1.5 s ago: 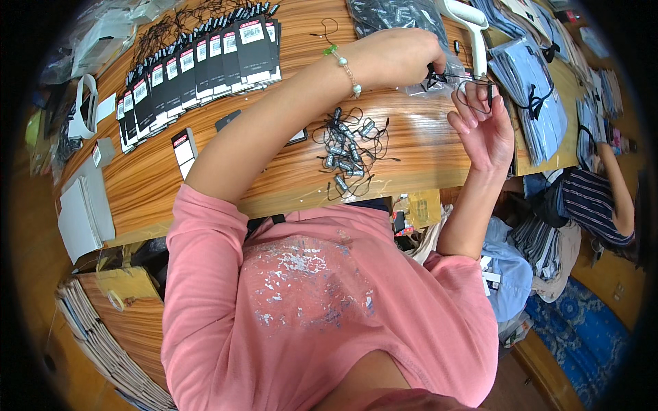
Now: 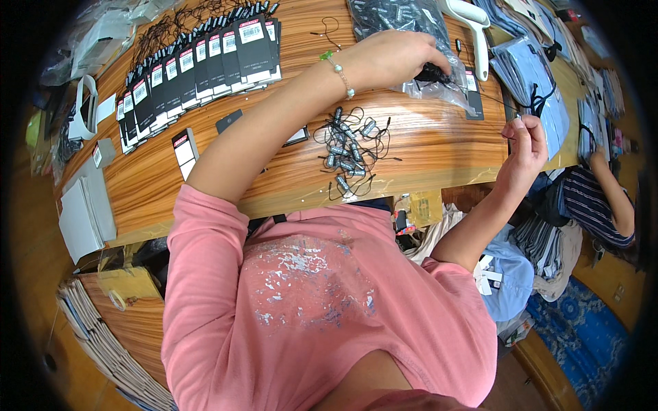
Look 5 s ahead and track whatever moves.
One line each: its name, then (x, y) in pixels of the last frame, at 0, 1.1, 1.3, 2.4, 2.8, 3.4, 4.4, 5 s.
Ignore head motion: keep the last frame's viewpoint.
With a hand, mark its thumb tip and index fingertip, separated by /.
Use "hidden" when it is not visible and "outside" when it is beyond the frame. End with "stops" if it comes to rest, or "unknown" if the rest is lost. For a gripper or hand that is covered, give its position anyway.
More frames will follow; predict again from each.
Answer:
black string with silver seal: (511, 111) (379, 117) (390, 107) (307, 164) (313, 171) (304, 158) hidden (311, 157)
black Dickies logo tag: (228, 121) (228, 121) (228, 121) (228, 121) (228, 121) (241, 144) (248, 165) (183, 165)
small barcode tag: (297, 136) (297, 136) (297, 136) (297, 136) (297, 136) (294, 120) (260, 147) (178, 148)
bunch of black seal strings: (432, 73) (425, 82) (424, 84) hidden hidden hidden hidden hidden
left hand: (424, 67)/(439, 67) (427, 75)/(430, 73) (401, 90)/(418, 78) (249, 178)/(254, 181) (250, 191)/(239, 183) (237, 142)/(217, 111) (235, 147)/(237, 135) (161, 157)/(155, 141)
right hand: (515, 116)/(513, 123) (382, 123)/(383, 123) (392, 111)/(388, 109) (317, 168)/(312, 162) (320, 173)/(318, 163) (303, 113)/(306, 91) (266, 141)/(267, 120) (267, 204)/(263, 197)

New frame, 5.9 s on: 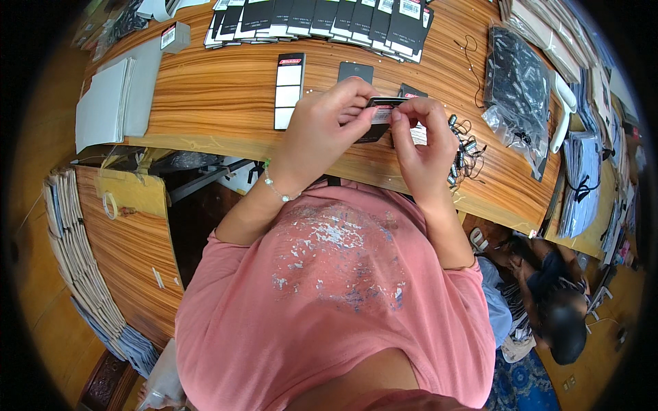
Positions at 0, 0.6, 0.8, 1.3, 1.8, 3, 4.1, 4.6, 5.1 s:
black string with silver seal: (395, 139) (399, 150) (402, 153) (402, 157) (403, 158) (400, 156) (377, 114) (391, 106) (392, 107)
black Dickies logo tag: (378, 118) (390, 109) (393, 108) (394, 108) (398, 111) (368, 89) (363, 162) (366, 157) (373, 152)
small barcode tag: (381, 113) (394, 111) (395, 110) (396, 110) (398, 112) hidden hidden hidden hidden
long white-paneled tag: (289, 91) (289, 91) (289, 91) (289, 91) (289, 91) (289, 91) (287, 92) (367, 98) (369, 110)
left hand: (374, 111)/(372, 98) (385, 120)/(385, 104) (388, 118)/(388, 107) (391, 117)/(386, 108) (388, 121)/(392, 107) (377, 135)/(394, 128) (282, 72)/(275, 53) (365, 99)/(365, 79) (374, 109)/(375, 88)
right hand: (399, 113)/(403, 109) (404, 118)/(410, 116) (401, 118)/(414, 110) (402, 111)/(419, 103) (404, 114)/(421, 101) (410, 118)/(411, 114) (413, 124)/(418, 103) (397, 100)/(407, 96) (398, 101)/(408, 101)

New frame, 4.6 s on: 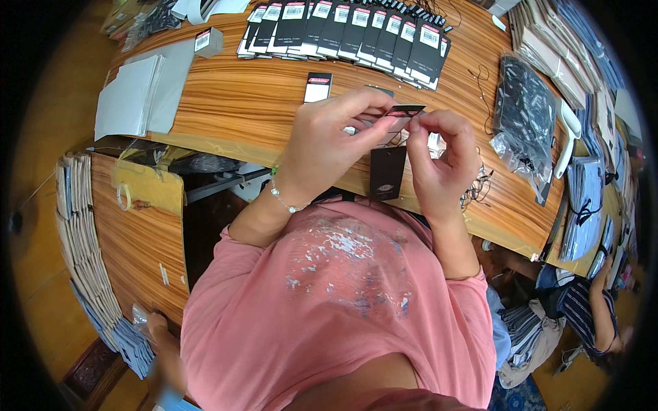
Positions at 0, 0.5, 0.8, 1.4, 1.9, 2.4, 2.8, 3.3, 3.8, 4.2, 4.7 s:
black string with silver seal: (408, 129) (410, 130) (409, 128) (406, 124) (428, 119) (430, 115) (425, 113) (378, 103) (370, 92) (393, 115) (400, 124)
black Dickies logo tag: (388, 173) (393, 169) (393, 171) (380, 168) (377, 147) (394, 169) (396, 149) (378, 116) (377, 116) (390, 132) (386, 151)
small barcode tag: hidden hidden hidden hidden hidden (395, 153) (402, 140) (382, 113) (378, 115) hidden hidden
long white-paneled tag: (389, 121) (390, 132) (400, 123) (354, 100) (352, 112) (368, 152) (365, 131) (372, 118) (367, 119) hidden hidden
left hand: (387, 122)/(389, 104) (395, 132)/(397, 113) (397, 131)/(402, 113) (382, 138)/(400, 128) (361, 137)/(372, 132) (382, 139)/(381, 128) (390, 141)/(388, 122) (366, 110)/(367, 97) (370, 102)/(367, 76) (371, 124)/(379, 116) (382, 128)/(393, 113)
right hand: (415, 124)/(424, 121) (416, 126)/(425, 126) (413, 122)/(424, 120) (415, 119)/(405, 115) (491, 110)/(487, 99) (491, 100)/(480, 82) (495, 104)/(484, 86) (483, 105)/(477, 87) (429, 114)/(433, 98) (414, 124)/(418, 104) (413, 129)/(428, 116)

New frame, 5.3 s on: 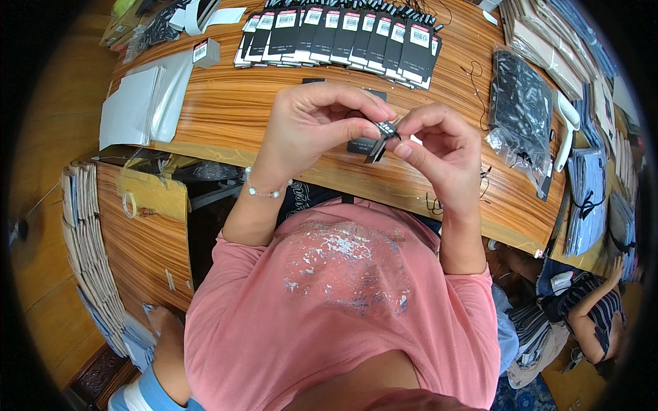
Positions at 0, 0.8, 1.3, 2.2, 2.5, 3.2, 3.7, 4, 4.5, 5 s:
black string with silver seal: (386, 129) (396, 142) (397, 67) (331, 47) outside outside (323, 3) (322, 2) hidden hidden
black Dickies logo tag: (376, 149) (384, 158) (380, 130) (315, 118) (294, 50) (310, 36) (299, 34) stops
small barcode tag: hidden hidden (389, 118) (317, 93) (293, 31) (308, 22) (301, 19) stops
long white-paneled tag: hidden hidden hidden (291, 140) (277, 72) (293, 55) (281, 50) (281, 50) hidden hidden
left hand: (373, 133)/(380, 113) (381, 144)/(387, 131) (375, 111)/(348, 73) (319, 89)/(323, 61) (297, 25)/(301, 12) (311, 22)/(307, 5) (269, 43)/(259, 29) (279, 91)/(269, 71) (365, 126)/(363, 88) (364, 135)/(362, 92)
right hand: (397, 144)/(405, 127) (399, 143)/(406, 128) (407, 78)/(378, 86) (366, 33)/(348, 25) outside outside outside outside (427, 117)/(430, 105) (420, 131)/(427, 110)

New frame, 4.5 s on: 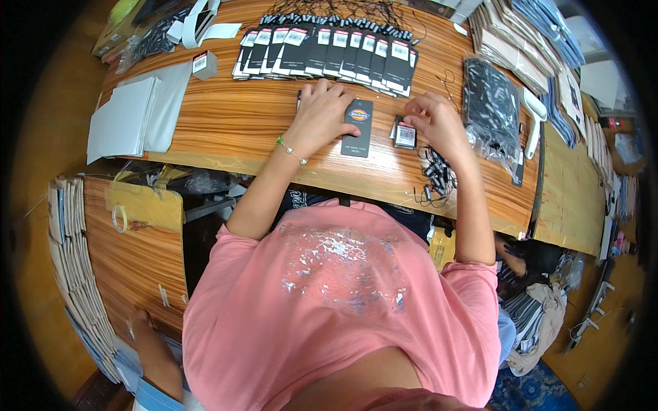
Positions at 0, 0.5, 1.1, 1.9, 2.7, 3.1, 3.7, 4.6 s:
black Dickies logo tag: (357, 127) (358, 135) (358, 130) (399, 147) (408, 200) (421, 182) (394, 189) (365, 106)
small barcode tag: (405, 134) (404, 131) (413, 126) (403, 136) (419, 195) (431, 178) (402, 185) (369, 100)
black string with silver seal: hidden hidden hidden hidden (460, 173) (444, 151) (417, 157) (380, 126)
left hand: (355, 132)/(351, 99) (354, 141)/(351, 102) (355, 111)/(353, 98) (394, 134)/(394, 110) (414, 188)/(424, 186) (426, 176)/(435, 170) (396, 179)/(404, 173) (361, 108)/(360, 88)
right hand: (410, 121)/(411, 111) (403, 135)/(408, 116) (415, 120)/(418, 111) (425, 143)/(432, 129) (467, 173)/(472, 161) (452, 148)/(451, 140) (484, 112)/(481, 98) (385, 114)/(389, 113)

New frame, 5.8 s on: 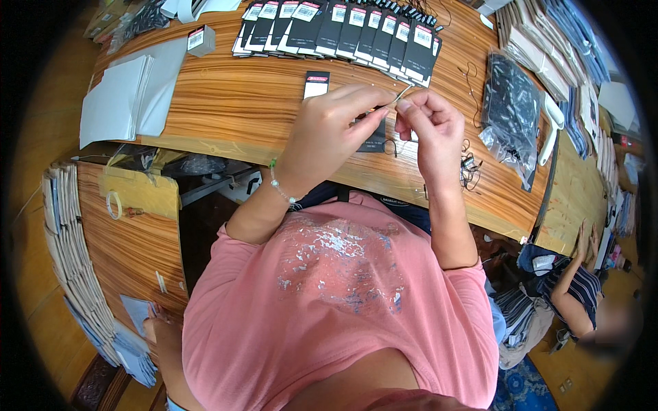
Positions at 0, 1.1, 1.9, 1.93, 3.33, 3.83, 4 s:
black Dickies logo tag: (397, 99) (392, 113) (391, 129) (391, 129) (365, 125) stops
small barcode tag: (400, 97) (394, 114) (394, 130) (394, 130) hidden hidden hidden
black string with silver seal: (395, 147) (386, 134) (399, 126) (404, 122) (378, 101) (381, 106) (380, 106)
long white-paneled tag: (316, 87) (316, 87) (316, 87) (316, 87) (355, 94) (360, 102) (359, 105)
left hand: (378, 113)/(384, 97) (374, 123)/(379, 111) (369, 129)/(383, 121) (368, 131)/(382, 124) (356, 100)/(350, 84) (363, 110)/(365, 89) (363, 114)/(365, 93)
right hand: (401, 103)/(397, 109) (384, 121)/(394, 107) (414, 105)/(408, 106) (426, 100)/(419, 101) (380, 101)/(390, 88) (388, 103)/(396, 93) (386, 106)/(393, 98)

